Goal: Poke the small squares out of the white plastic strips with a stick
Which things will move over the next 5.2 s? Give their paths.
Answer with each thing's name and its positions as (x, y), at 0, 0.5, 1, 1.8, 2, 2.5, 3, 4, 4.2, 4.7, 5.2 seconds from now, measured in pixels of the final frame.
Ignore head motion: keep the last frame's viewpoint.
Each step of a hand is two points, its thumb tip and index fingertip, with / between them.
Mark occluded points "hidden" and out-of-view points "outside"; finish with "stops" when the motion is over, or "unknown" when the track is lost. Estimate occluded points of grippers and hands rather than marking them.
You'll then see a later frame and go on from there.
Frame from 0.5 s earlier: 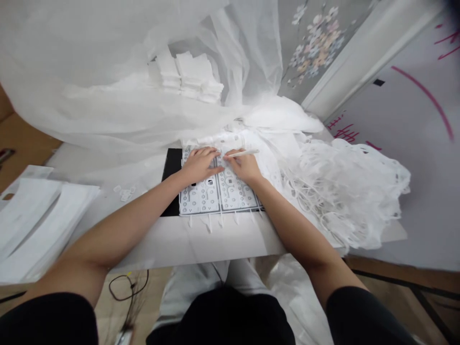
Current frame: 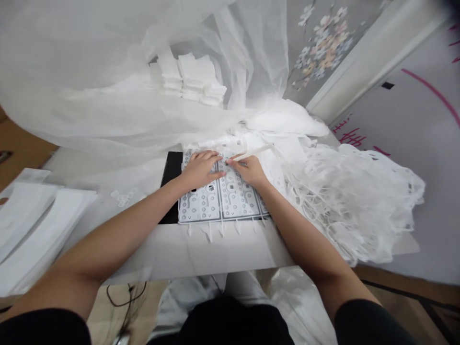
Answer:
white poking stick: (252, 153) (252, 153) (252, 153) (237, 167) (239, 163) (256, 168) (258, 167) (257, 151) (256, 152) (254, 153) (235, 161)
right hand: (229, 160)/(228, 165) (229, 161)/(227, 164) (229, 160)/(227, 163) (227, 165)/(220, 165) (228, 162)/(221, 164) (240, 152)/(238, 153) (237, 154)/(236, 150) (235, 160)/(230, 163) (233, 161)/(228, 164) (232, 162)/(227, 166) (227, 165)/(224, 168)

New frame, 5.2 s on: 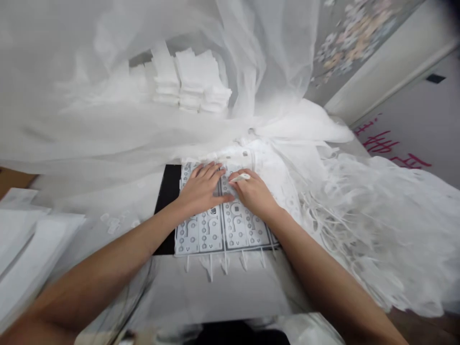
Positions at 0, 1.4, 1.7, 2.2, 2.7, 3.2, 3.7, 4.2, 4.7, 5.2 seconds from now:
white poking stick: (241, 176) (265, 181) (261, 175) (262, 171) (258, 179) (249, 188) (259, 173) stops
right hand: (231, 182)/(227, 183) (244, 174)/(242, 168) (235, 178)/(233, 177) (234, 179)/(232, 179) (232, 183)/(228, 182) (234, 184)/(225, 179) (242, 172)/(236, 170) (233, 179)/(231, 179) stops

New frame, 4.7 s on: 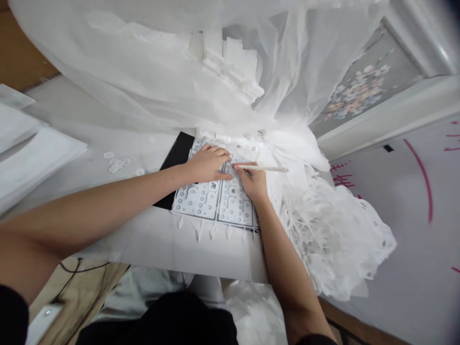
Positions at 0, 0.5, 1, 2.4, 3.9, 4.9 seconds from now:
white poking stick: (261, 168) (262, 167) (247, 178) (243, 180) (275, 171) (266, 167)
right hand: (237, 166)/(234, 165) (237, 165)/(234, 165) (236, 170)/(230, 166) (234, 172)/(227, 169) (254, 162)/(250, 162) (241, 165)/(239, 165)

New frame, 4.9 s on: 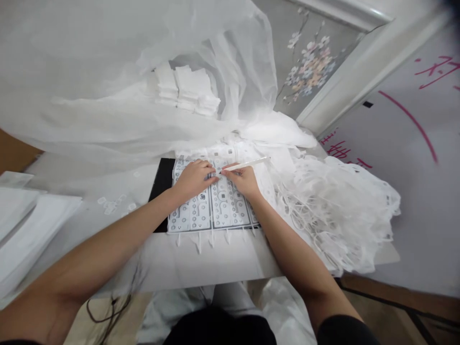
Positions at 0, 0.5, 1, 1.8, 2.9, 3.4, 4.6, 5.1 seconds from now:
white poking stick: (246, 165) (245, 165) (231, 180) (250, 165) (225, 199) (224, 197) (273, 171) (249, 184)
left hand: (218, 178)/(216, 174) (218, 177)/(216, 176) (218, 176)/(215, 175) (218, 177)/(215, 177) (217, 175)/(218, 177) (217, 175)/(216, 179) (215, 176)/(221, 171) (213, 181)/(225, 181)
right hand: (223, 171)/(222, 171) (222, 171)/(221, 171) (220, 175)/(216, 175) (232, 164)/(229, 163) (227, 174)/(219, 175) (224, 174)/(218, 175) (262, 151)/(250, 155) (219, 189)/(225, 202)

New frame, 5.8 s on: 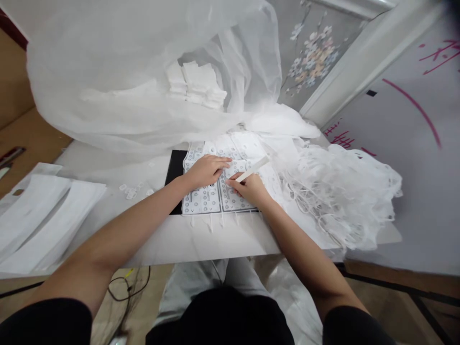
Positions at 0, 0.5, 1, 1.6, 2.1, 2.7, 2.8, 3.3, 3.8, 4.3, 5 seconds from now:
white poking stick: (251, 171) (235, 187) (251, 173) (276, 167) (268, 170) (276, 167) (275, 168) (264, 179) (296, 171) (277, 154) (264, 151)
left hand: (220, 170)/(232, 168) (219, 180)/(236, 163) (228, 197)/(238, 161) (229, 193)/(234, 181) (229, 193)/(234, 182) (229, 193)/(235, 181) (229, 193)/(235, 181) (229, 194)/(236, 180) (228, 192)/(240, 189) (239, 190)/(229, 193) (255, 183)/(239, 168)
right hand: (227, 181)/(231, 185) (227, 185)/(227, 186) (238, 172)/(236, 173) (247, 177)/(250, 183) (244, 180)/(246, 184) (248, 177)/(253, 185) (247, 178)/(254, 187) (243, 182)/(243, 183) (270, 163)/(270, 163) (256, 158)/(252, 158) (250, 167)/(249, 165)

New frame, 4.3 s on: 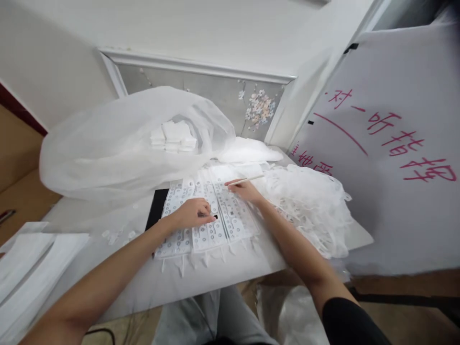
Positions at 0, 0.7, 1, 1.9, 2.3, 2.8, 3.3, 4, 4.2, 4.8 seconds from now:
white poking stick: (246, 180) (236, 179) (235, 179) (225, 197) (229, 189) (249, 178) (254, 177) (249, 180) (248, 180) (237, 188)
left hand: (215, 218)/(209, 222) (232, 209)/(218, 197) (232, 209)/(219, 196) (229, 206)/(221, 191) (230, 207)/(222, 192) (229, 208)/(224, 194) (229, 208)/(226, 198) (229, 208)/(226, 197) (229, 208)/(226, 197) (231, 211)/(230, 198)
right hand: (229, 187)/(227, 186) (227, 194)/(226, 193) (227, 194)/(227, 193) (226, 196)/(221, 195) (229, 190)/(225, 191) (239, 190)/(238, 189) (240, 185)/(238, 185) (238, 192)/(237, 193) stops

